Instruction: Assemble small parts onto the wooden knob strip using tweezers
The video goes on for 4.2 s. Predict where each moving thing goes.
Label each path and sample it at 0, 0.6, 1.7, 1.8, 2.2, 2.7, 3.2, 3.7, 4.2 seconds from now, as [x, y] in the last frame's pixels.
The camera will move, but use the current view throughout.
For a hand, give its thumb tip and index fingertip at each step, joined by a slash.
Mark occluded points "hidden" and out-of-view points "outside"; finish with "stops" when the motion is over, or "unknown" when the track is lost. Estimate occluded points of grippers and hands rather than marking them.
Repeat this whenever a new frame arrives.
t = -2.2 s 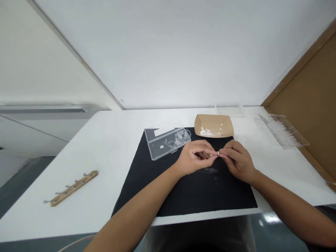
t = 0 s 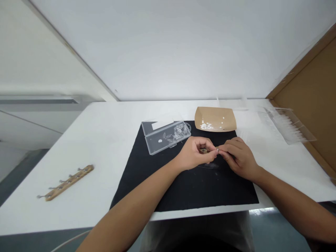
left hand: [220, 154]/[215, 155] [222, 154]/[216, 155] [222, 156]/[219, 156] [222, 157]/[219, 156] [221, 158]/[217, 156] [215, 153]/[214, 153] [213, 156]/[209, 149] [212, 152]/[208, 150] [211, 152]/[208, 151]
right hand: [220, 152]/[217, 153] [220, 150]/[221, 151] [222, 153]/[218, 153] [223, 153]/[218, 153] [223, 152]/[219, 152] [221, 151]/[216, 148] [219, 147]/[216, 146] [215, 152]/[213, 150] [216, 152]/[213, 148]

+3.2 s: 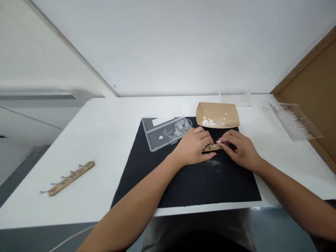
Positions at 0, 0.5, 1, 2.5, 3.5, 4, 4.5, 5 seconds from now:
small white adhesive tab: [219, 142] [215, 146] [215, 146] [226, 144] [221, 151] stops
left hand: [215, 153]/[211, 145] [213, 149]/[210, 147] [213, 149]/[210, 148] [217, 144]/[218, 141] [220, 153]/[221, 151] [220, 150]/[219, 149] [220, 149]/[221, 147] [221, 148]/[222, 148]
right hand: [221, 144]/[218, 142] [217, 148]/[215, 147] [217, 149]/[215, 145] [226, 145]/[225, 144] [222, 152]/[220, 152] [221, 153]/[221, 152] [221, 152]/[223, 154] [222, 152]/[222, 154]

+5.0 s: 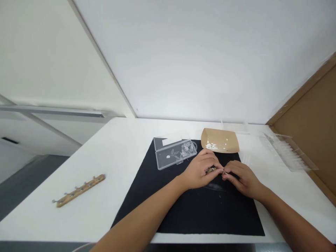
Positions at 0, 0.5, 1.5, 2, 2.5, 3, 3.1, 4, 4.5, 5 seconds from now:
left hand: [223, 171]/[224, 171] [224, 173]/[224, 172] [224, 172]/[223, 172] [223, 172]/[224, 171] [221, 173]/[222, 174] [218, 176]/[217, 177] [217, 177]/[217, 177] [216, 177]/[216, 177] [218, 177]/[218, 175] [221, 176]/[219, 175]
right hand: [224, 176]/[225, 178] [224, 175]/[223, 177] [223, 174]/[224, 178] [224, 173]/[224, 178] [223, 174]/[223, 178] [223, 176]/[219, 176] [223, 175]/[219, 176] [223, 175]/[216, 174] [223, 175]/[220, 180] [224, 173]/[219, 178]

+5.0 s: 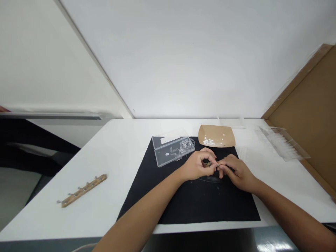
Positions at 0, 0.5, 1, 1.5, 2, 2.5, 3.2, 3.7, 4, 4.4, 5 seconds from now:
left hand: [218, 169]/[216, 168] [217, 169]/[217, 167] [216, 174]/[217, 171] [216, 171]/[216, 171] [221, 166]/[220, 166] [221, 167]/[219, 168] [219, 165]/[218, 166] [220, 166]/[221, 165] [223, 167]/[221, 165] [223, 165]/[222, 164] [222, 163]/[223, 162]
right hand: [220, 166]/[216, 171] [220, 167]/[217, 172] [221, 169]/[214, 167] [221, 168]/[218, 169] [222, 165]/[220, 168] [223, 166]/[219, 168] [222, 165]/[220, 167] [220, 167]/[222, 168] [221, 166]/[223, 168] [219, 168]/[225, 169] [220, 167]/[222, 169]

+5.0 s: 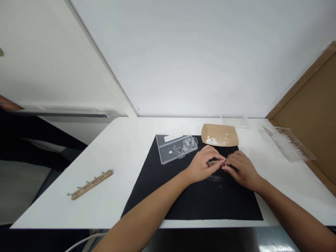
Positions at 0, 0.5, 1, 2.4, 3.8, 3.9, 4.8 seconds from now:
left hand: [225, 162]/[225, 161] [221, 161]/[220, 164] [217, 161]/[217, 165] [222, 165]/[222, 161] [224, 164]/[223, 163] stops

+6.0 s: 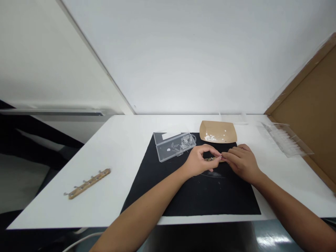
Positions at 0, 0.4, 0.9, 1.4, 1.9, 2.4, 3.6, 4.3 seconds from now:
left hand: [223, 161]/[221, 157] [223, 161]/[220, 158] [221, 157]/[219, 156] [219, 158]/[218, 158] [216, 158]/[217, 159] [219, 158]/[217, 158] [218, 157]/[217, 158] [213, 156]/[214, 157]

